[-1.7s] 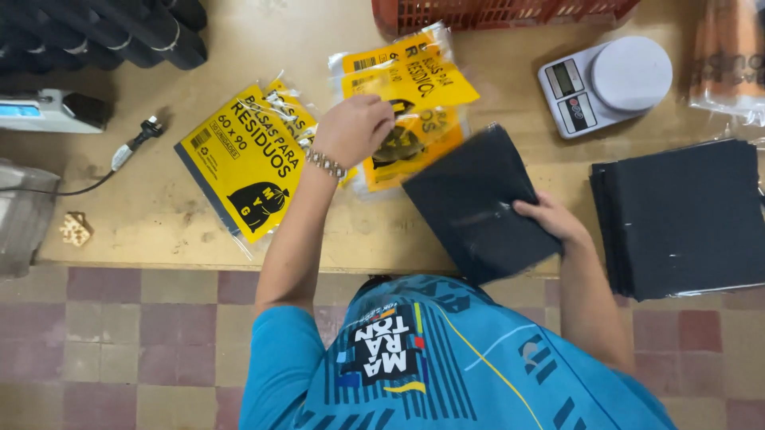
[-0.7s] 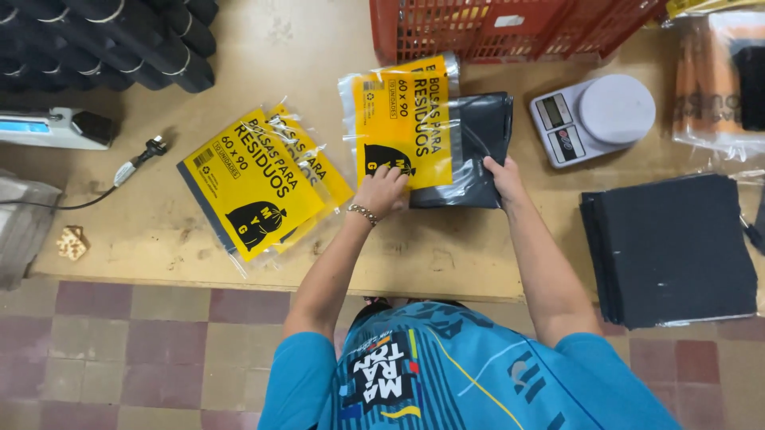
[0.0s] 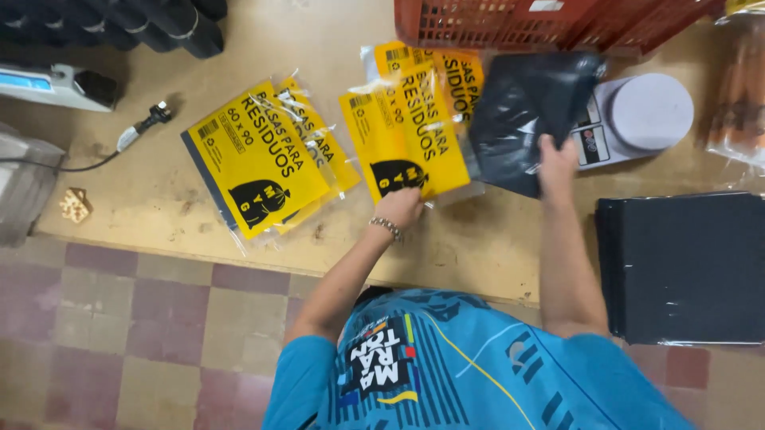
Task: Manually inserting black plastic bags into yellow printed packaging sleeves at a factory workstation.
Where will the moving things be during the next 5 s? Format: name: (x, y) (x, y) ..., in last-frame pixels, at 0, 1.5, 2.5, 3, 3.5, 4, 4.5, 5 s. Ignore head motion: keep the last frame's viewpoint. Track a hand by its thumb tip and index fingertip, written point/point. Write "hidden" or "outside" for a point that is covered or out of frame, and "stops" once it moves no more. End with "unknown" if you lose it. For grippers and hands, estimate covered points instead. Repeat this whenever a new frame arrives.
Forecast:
yellow printed packaging sleeve: (406, 137) (405, 115) (402, 127) (429, 172) (424, 218) (255, 132) (260, 155) (260, 155)
folded black plastic bags: (532, 122) (487, 244) (428, 240) (429, 246) (485, 248) (549, 251) (623, 254) (496, 262)
left hand: (422, 207)/(416, 204) (429, 178)/(431, 174) (426, 214)/(420, 209) (378, 237)/(374, 229) (389, 258)/(397, 239) (242, 167)/(251, 169) (405, 167)/(408, 165) (430, 164)/(428, 168)
right hand: (544, 130)/(550, 132) (518, 251)/(521, 251) (469, 187)/(480, 183) (479, 228)/(485, 227) (445, 259)/(439, 268) (619, 273)/(639, 257) (581, 258)/(574, 251) (510, 262)/(539, 230)

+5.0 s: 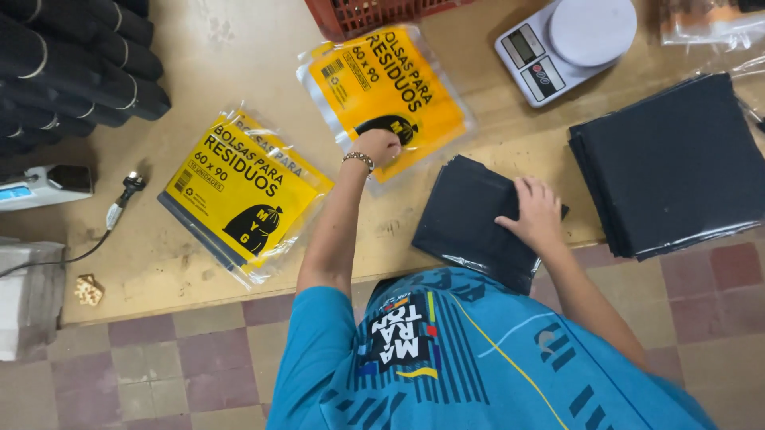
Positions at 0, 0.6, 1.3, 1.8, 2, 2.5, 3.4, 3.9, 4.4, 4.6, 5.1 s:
folded black plastic bags: (488, 223) (484, 216) (437, 101) (439, 92) (433, 90) (449, 105) (457, 136) (424, 138) (400, 133) (401, 131) (394, 130)
yellow printed packaging sleeve: (388, 98) (360, 83) (371, 82) (378, 120) (380, 155) (387, 173) (359, 134) (356, 122) (332, 110) (328, 99) (328, 99)
stack of yellow packaging sleeves: (392, 105) (392, 105) (392, 105) (392, 105) (348, 76) (347, 76) (356, 149) (340, 126) stops
left hand: (396, 150)/(396, 154) (347, 131)/(349, 128) (395, 177)/(384, 145) (389, 182)/(388, 185) (397, 211)/(400, 214) (361, 93)/(365, 80) (337, 92)/(323, 72) (360, 70)/(349, 62) (358, 61)/(359, 62) (338, 50)/(338, 52) (337, 137)/(321, 137)
right hand: (498, 219)/(516, 179) (493, 207)/(489, 189) (450, 100)/(455, 92) (451, 93)/(456, 92) (443, 91)/(447, 94) (467, 101)/(469, 94) (478, 111)/(472, 103) (440, 113)/(435, 107) (420, 118)/(416, 102) (422, 117)/(421, 105) (413, 119)/(412, 110)

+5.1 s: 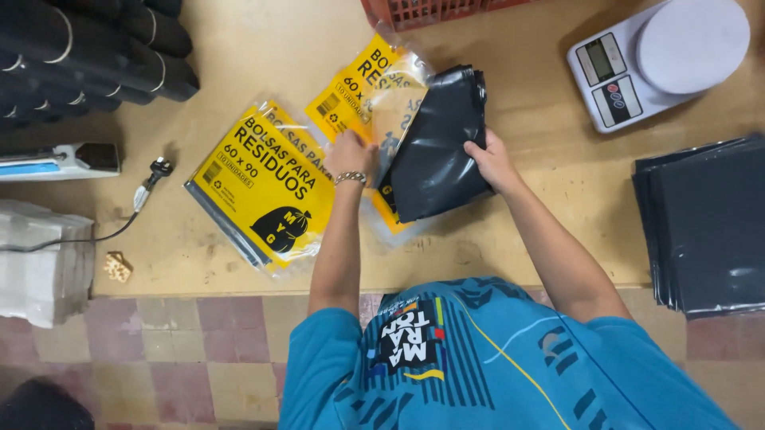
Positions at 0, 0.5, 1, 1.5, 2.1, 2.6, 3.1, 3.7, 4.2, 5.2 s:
folded black plastic bags: (440, 146) (579, 204) (501, 231) (474, 233) (444, 227) (452, 276) (363, 258) hidden hidden hidden
yellow printed packaging sleeve: (371, 102) (392, 129) (396, 128) (392, 129) (390, 121) (437, 214) (385, 219) (250, 182) stops
folded black plastic bags: hidden hidden hidden hidden hidden hidden hidden (712, 220) (544, 232) (499, 181)
yellow printed packaging sleeve: hidden hidden hidden hidden hidden (381, 152) (381, 152) (381, 152) (404, 148) (388, 143)
left hand: (377, 147)/(360, 145) (451, 195)/(437, 185) (440, 175)/(436, 178) (445, 186)/(441, 176) (401, 207)/(379, 198) (401, 294)/(397, 285) (320, 254)/(318, 236) (316, 217)/(289, 201) (429, 198)/(422, 194) (395, 196)/(396, 194)
right hand: (464, 141)/(464, 131) (612, 224)/(624, 216) (536, 241)/(542, 236) (502, 238)/(507, 225) (478, 147)/(483, 146) (499, 276)/(501, 277) (475, 270)/(462, 260) (689, 241)/(690, 235) (497, 266)/(501, 262) (529, 178)/(529, 162)

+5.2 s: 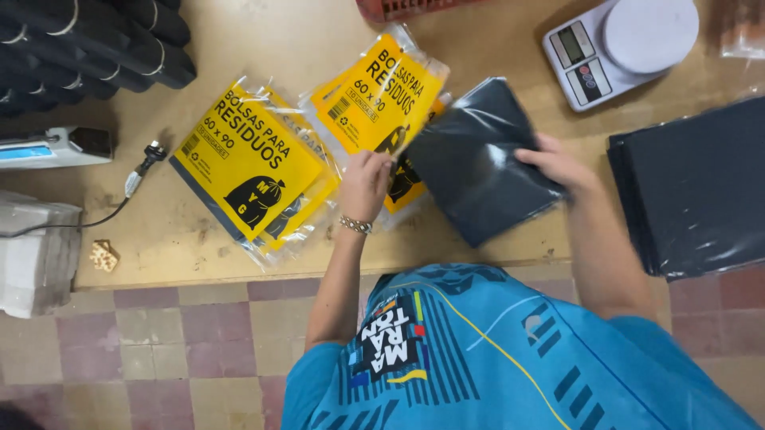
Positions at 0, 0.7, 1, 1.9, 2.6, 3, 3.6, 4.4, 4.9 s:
folded black plastic bags: (486, 161) (560, 101) (573, 180) (503, 211) (445, 209) (440, 208) (369, 203) hidden hidden
yellow printed packaging sleeve: (382, 102) (407, 121) (404, 106) (397, 108) (411, 104) (410, 113) (421, 197) (231, 161) (249, 176)
folded black plastic bags: hidden hidden hidden hidden hidden hidden hidden (675, 195) (649, 189)
left hand: (388, 163)/(390, 160) (420, 190)/(419, 183) (432, 164)/(427, 162) (431, 161)/(427, 161) (423, 182)/(408, 172) (382, 199)/(375, 194) (413, 235)/(408, 212) (238, 205)/(248, 204) (379, 187)/(379, 185)
right hand: (514, 151)/(513, 138) (580, 114)/(587, 109) (599, 192)/(609, 179) (538, 219)/(542, 213) (482, 155)/(492, 151) (477, 159)/(483, 164) (462, 220)/(458, 233) (627, 210)/(668, 200) (599, 203)/(597, 197)

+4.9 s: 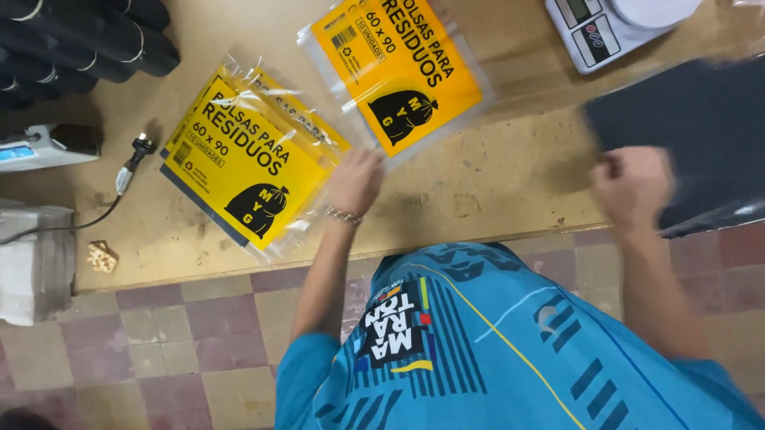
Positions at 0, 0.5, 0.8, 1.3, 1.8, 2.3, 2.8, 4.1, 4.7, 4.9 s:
folded black plastic bags: (663, 143) (510, 193) (501, 193) (467, 128) (475, 58) (512, 170) (511, 168) (426, 183) (425, 194) (428, 185)
yellow printed packaging sleeve: (397, 74) (400, 72) (391, 64) (408, 48) (388, 91) (379, 73) (373, 75) stops
left hand: (381, 162)/(381, 160) (423, 142)/(420, 146) (408, 121)/(406, 124) (404, 116)/(399, 115) (412, 155)/(411, 157) (422, 131)/(420, 129) (425, 123)/(431, 115) (407, 109)/(406, 108) (424, 104)/(413, 84) (404, 148)/(397, 120)
right hand: (611, 162)/(609, 156) (529, 194)/(552, 149) (515, 198)/(544, 184) (484, 118)/(480, 106) (501, 69)/(509, 66) (544, 174)/(550, 173) (547, 171)/(552, 170) (451, 173)/(447, 162) (438, 171)/(426, 151) (442, 127)/(453, 122)

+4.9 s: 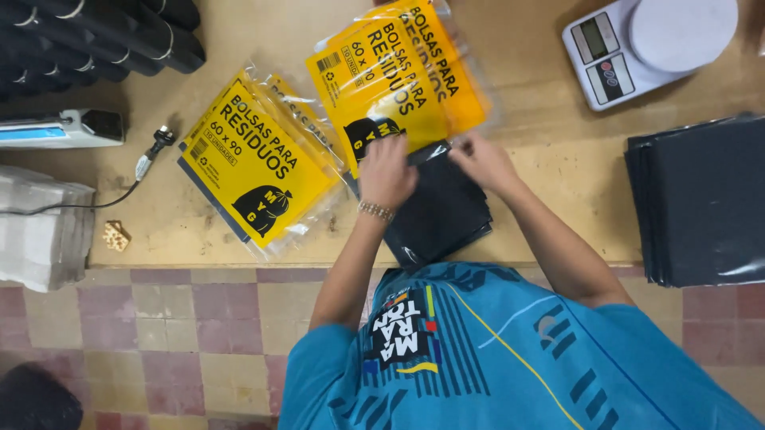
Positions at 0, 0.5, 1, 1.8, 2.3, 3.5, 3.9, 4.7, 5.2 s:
folded black plastic bags: (430, 205) (426, 204) (436, 252) hidden hidden hidden hidden hidden hidden
yellow printed packaging sleeve: (380, 96) (384, 101) (421, 180) (229, 179) (261, 161) (261, 157) (266, 166) (282, 150) (288, 198)
yellow packs of black bags: hidden hidden hidden hidden (267, 177) (269, 165) (271, 174) (269, 183) (300, 220)
left hand: (410, 168)/(405, 140) (362, 188)/(354, 186) (395, 264)/(387, 256) (216, 247)/(209, 243) (218, 126)/(203, 118) (230, 128)/(212, 105) (237, 136)/(225, 112) (251, 129)/(239, 110) (252, 211)/(249, 201)
right hand: (449, 152)/(462, 147) (440, 132)/(455, 123) (479, 233)/(491, 228) (309, 170)/(305, 157) (326, 196)/(337, 183) (295, 213)/(302, 211) (293, 213)/(309, 201) (310, 197)/(340, 186) (323, 192)/(344, 170)

